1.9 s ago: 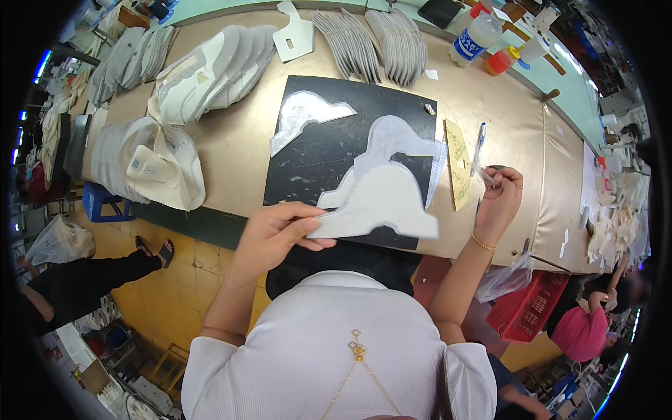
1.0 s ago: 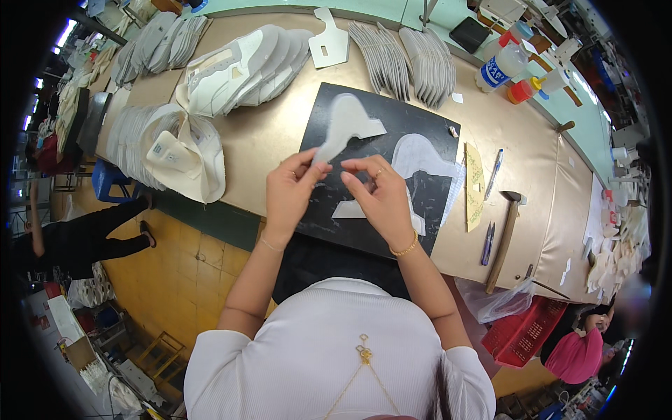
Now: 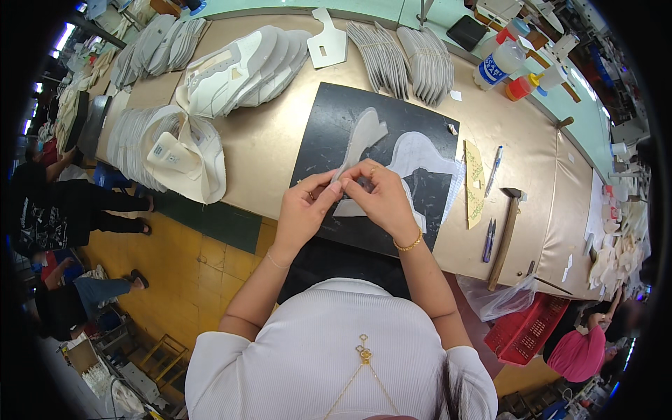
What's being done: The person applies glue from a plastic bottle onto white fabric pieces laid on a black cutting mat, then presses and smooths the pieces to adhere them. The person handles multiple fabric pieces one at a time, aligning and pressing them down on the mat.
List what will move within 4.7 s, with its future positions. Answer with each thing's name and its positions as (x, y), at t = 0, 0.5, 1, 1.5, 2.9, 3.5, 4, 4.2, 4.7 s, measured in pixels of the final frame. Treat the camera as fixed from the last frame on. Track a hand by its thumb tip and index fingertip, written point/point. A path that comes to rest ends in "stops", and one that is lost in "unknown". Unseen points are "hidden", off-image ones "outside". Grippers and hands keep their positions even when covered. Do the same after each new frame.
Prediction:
white curved fabric piece: (364, 132) (349, 143) (341, 169) (388, 200) hidden (531, 355) hidden hidden hidden
thin translucent bluish-white fabric piece: (418, 150) (418, 150) (418, 150) (418, 150) (487, 256) (526, 362) outside outside outside
thin peeled backing strip: hidden hidden (515, 186) (500, 200) hidden hidden hidden hidden hidden
translucent plastic trash bag: (498, 297) (498, 297) (498, 297) (498, 297) (514, 298) (498, 285) (495, 277) (495, 277) hidden
left hand: (336, 185)/(339, 171) (319, 176)/(325, 170) (300, 207)/(309, 196) (336, 213)/(331, 197) (483, 282)/(478, 263) (517, 368)/(512, 360) outside outside outside
right hand: (343, 183)/(346, 180) (355, 155)/(362, 160) (542, 197)/(539, 205) (494, 189)/(496, 186) (532, 332)/(528, 330) (488, 304)/(486, 304) (325, 395)/(320, 393) (352, 378)/(346, 376) (459, 405)/(455, 401)

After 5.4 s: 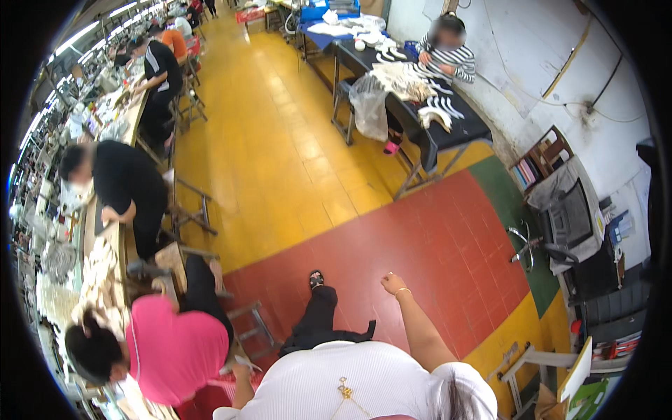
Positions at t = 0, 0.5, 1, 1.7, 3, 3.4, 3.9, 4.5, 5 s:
thin translucent bluish-white fabric piece: (245, 363) (243, 167) (251, 165) (350, 49) (357, 39) stops
rubber-banded bundle of cream fabric pieces: hidden hidden hidden hidden (369, 23) (371, 29) (374, 25) outside outside
left hand: (247, 360)/(247, 354) (248, 178)/(247, 176) (249, 169)/(249, 170) (345, 58)/(347, 60) (358, 26)/(360, 27) (349, 30)/(351, 30) (353, 28)/(356, 28) (359, 9)/(361, 12) outside/(353, 2)
right hand: (385, 281)/(388, 281) (376, 262)/(382, 261) (346, 113)/(348, 117) (364, 156)/(367, 160) (381, 29)/(382, 31) (373, 38)/(379, 40) (377, 34)/(385, 35) (366, 6)/(373, 5) outside

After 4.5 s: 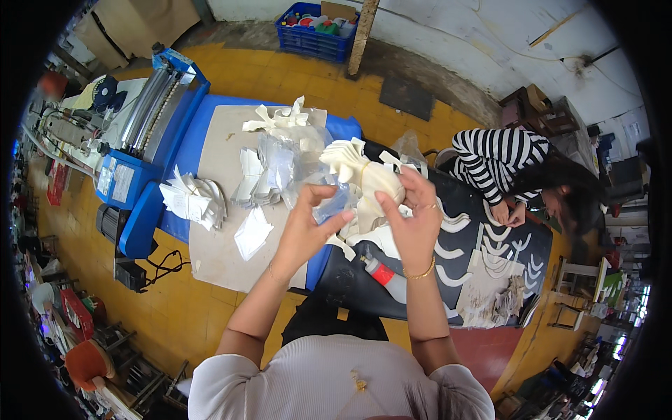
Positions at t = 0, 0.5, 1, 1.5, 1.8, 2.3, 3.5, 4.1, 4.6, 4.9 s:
rubber-banded bundle of cream fabric pieces: (370, 181) (352, 328) (398, 351) (394, 325) (387, 358) (381, 357) (362, 328) (352, 242) (320, 142) (330, 149)
single cream fabric piece: hidden hidden hidden hidden hidden hidden hidden (474, 296) (447, 313) (405, 311)
left hand: (352, 217)/(327, 178) (327, 338)/(363, 269) (340, 358)/(378, 290) (364, 324)/(376, 303) (358, 300)/(402, 321) (372, 322)/(402, 330) (379, 318)/(384, 306) (348, 237)/(344, 219) (317, 154)/(304, 133) (365, 201)/(362, 169)
right hand: (378, 195)/(400, 166) (354, 353)/(368, 334) (404, 360)/(426, 332) (408, 322)/(431, 285) (405, 355)/(409, 327) (406, 347)/(410, 332) (394, 330)/(392, 331) (483, 304)/(489, 302) (452, 322)/(462, 312) (413, 314)/(415, 312)

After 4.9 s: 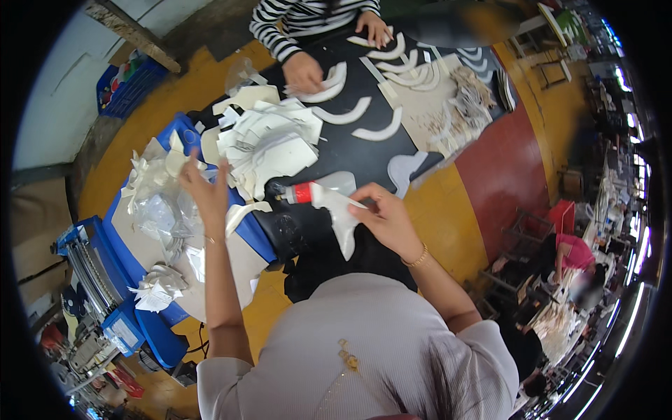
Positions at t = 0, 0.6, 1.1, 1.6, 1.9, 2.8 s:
thin translucent bluish-white fabric piece: (403, 169) (403, 169) (403, 169) (403, 169) (396, 166) (385, 163)
single cream fabric piece: (340, 213) (422, 212) (460, 196) (445, 196) (442, 204) (403, 190)
left hand: (223, 163)/(193, 149) (411, 210)/(405, 213) (455, 205)/(443, 187) (386, 203)/(383, 209) (384, 196)/(383, 198) (397, 204)/(398, 194)
right hand: (351, 209)/(353, 204) (427, 199)/(418, 187) (471, 184)/(458, 169) (450, 186)/(446, 184) (446, 192)/(442, 191) (412, 181)/(410, 178)

